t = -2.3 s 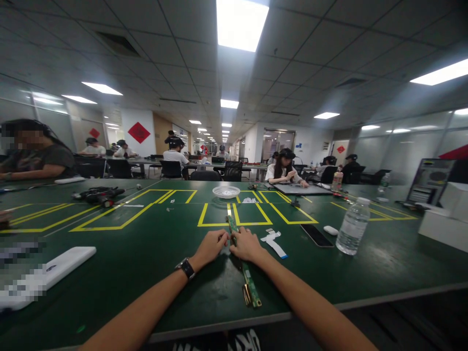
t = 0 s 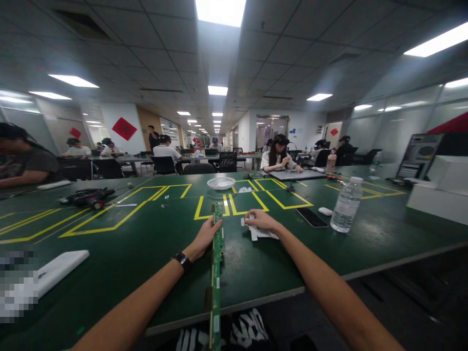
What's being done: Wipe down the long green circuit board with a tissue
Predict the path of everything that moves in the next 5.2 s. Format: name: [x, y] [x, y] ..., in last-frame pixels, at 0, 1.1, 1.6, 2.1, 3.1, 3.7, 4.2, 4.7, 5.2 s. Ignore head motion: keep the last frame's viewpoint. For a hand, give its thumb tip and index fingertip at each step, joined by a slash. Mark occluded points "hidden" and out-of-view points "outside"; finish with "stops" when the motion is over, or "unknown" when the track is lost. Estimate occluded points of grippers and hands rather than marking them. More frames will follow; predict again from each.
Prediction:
long green circuit board: [217, 265] [216, 266] [216, 265] [216, 265] [215, 262] [215, 261] [230, 219] [232, 219] [235, 219]
white ribbon cable with blue tip: [259, 233] [247, 244] [249, 244] [250, 244] [254, 248] [252, 248] [263, 232] [270, 230] [270, 230]
left hand: [223, 220]/[225, 219] [226, 222]/[224, 215] [225, 222]/[224, 216] [225, 222]/[225, 216] [223, 222]/[224, 216] [223, 219]/[224, 214] [195, 209]/[191, 206] [208, 218]/[209, 213] [213, 224]/[215, 220]
right hand: [246, 223]/[246, 220] [229, 231]/[228, 231] [229, 231]/[228, 231] [228, 231]/[228, 232] [225, 233]/[229, 235] [226, 234]/[229, 236] [263, 216]/[268, 210] [263, 216]/[264, 208] [262, 216]/[261, 212]

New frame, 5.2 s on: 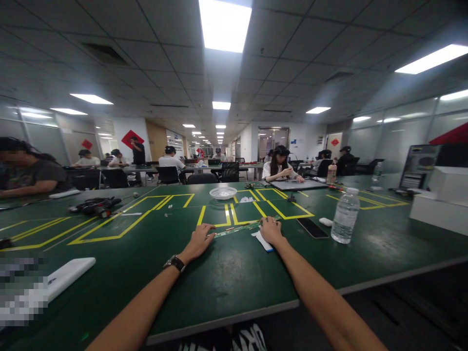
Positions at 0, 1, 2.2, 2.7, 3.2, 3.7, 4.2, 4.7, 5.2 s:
long green circuit board: [235, 229] [241, 220] [246, 217] [237, 238] [239, 251] [247, 244] [239, 252] [221, 263] [218, 258]
white ribbon cable with blue tip: [263, 240] [263, 240] [263, 240] [263, 240] [263, 240] [263, 240] [263, 240] [281, 229] [248, 233]
left hand: [214, 233]/[216, 229] [217, 235]/[220, 229] [217, 238]/[221, 234] [218, 236]/[222, 232] [221, 235]/[225, 232] [224, 234]/[227, 232] [219, 223]/[222, 228] [216, 225]/[217, 226] [214, 227]/[213, 225]
right hand: [262, 226]/[261, 222] [261, 227]/[257, 220] [239, 230]/[240, 223] [234, 233]/[236, 232] [231, 236]/[236, 230] [239, 233]/[239, 231] [226, 234]/[225, 235] [260, 227]/[267, 225] [250, 226]/[252, 220]

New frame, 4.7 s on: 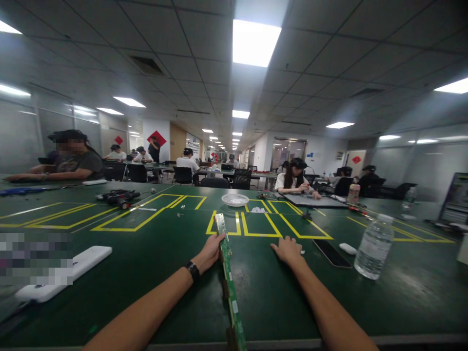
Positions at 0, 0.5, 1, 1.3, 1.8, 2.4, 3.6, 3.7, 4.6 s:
long green circuit board: [229, 276] [226, 270] [226, 270] [227, 270] [227, 265] [229, 260] [231, 261] [231, 262] [226, 281]
white ribbon cable with blue tip: [301, 252] [264, 251] [264, 251] [263, 251] [260, 255] [264, 261] [266, 263] [265, 261] [257, 264]
left hand: [227, 234]/[228, 235] [226, 236]/[224, 233] [227, 234]/[226, 235] [230, 236]/[228, 234] [232, 236]/[230, 235] [240, 240]/[236, 235] [242, 242]/[238, 234] [242, 242]/[238, 234] [236, 238]/[238, 236]
right hand: [272, 243]/[280, 242] [262, 240]/[264, 235] [268, 244]/[270, 242] [260, 242]/[266, 240] [251, 245]/[247, 237] [239, 243]/[241, 247] [241, 244]/[242, 245] [241, 244]/[242, 247] [238, 247]/[239, 249]

